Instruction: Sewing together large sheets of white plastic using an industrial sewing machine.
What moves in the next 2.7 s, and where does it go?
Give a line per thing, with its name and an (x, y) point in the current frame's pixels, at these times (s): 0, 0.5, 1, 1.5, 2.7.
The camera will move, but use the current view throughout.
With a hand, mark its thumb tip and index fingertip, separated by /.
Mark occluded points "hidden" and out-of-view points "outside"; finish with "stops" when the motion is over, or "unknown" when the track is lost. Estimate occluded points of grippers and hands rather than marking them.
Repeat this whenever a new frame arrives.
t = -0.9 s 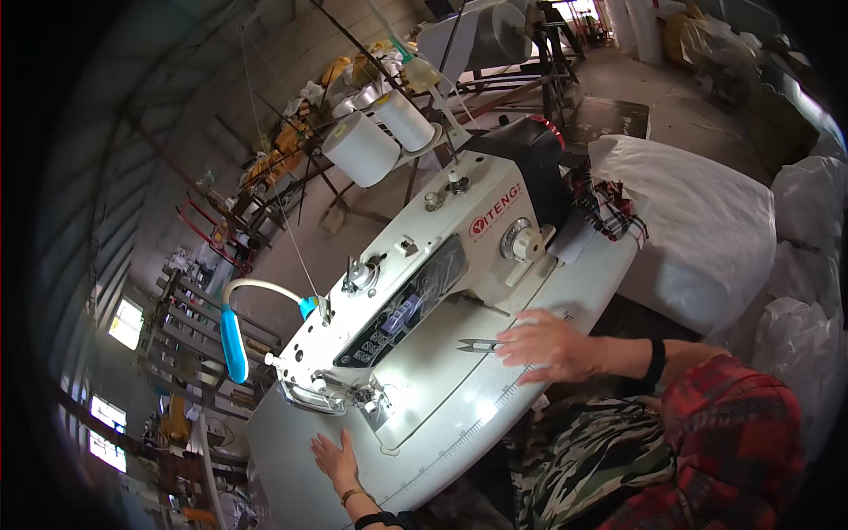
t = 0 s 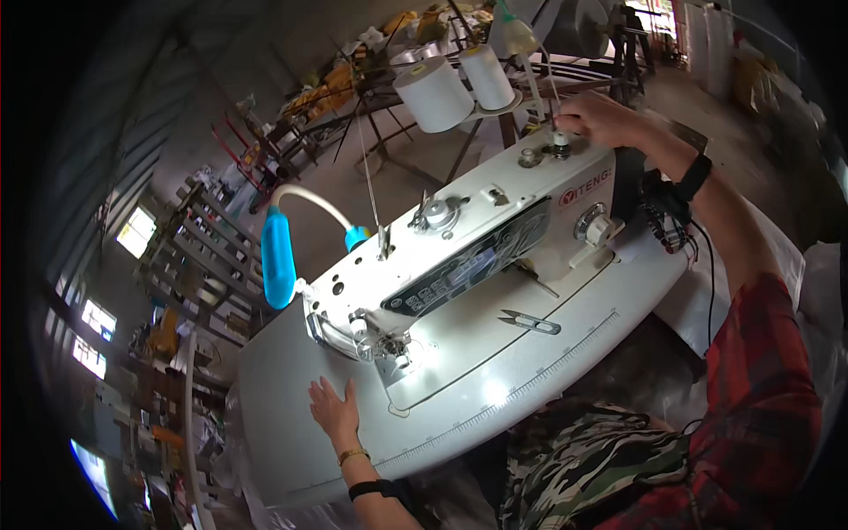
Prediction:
right hand: (571, 127)/(579, 121) (562, 115)/(562, 112) (523, 87)/(546, 83) (394, 197)/(404, 189) (353, 234)/(364, 231)

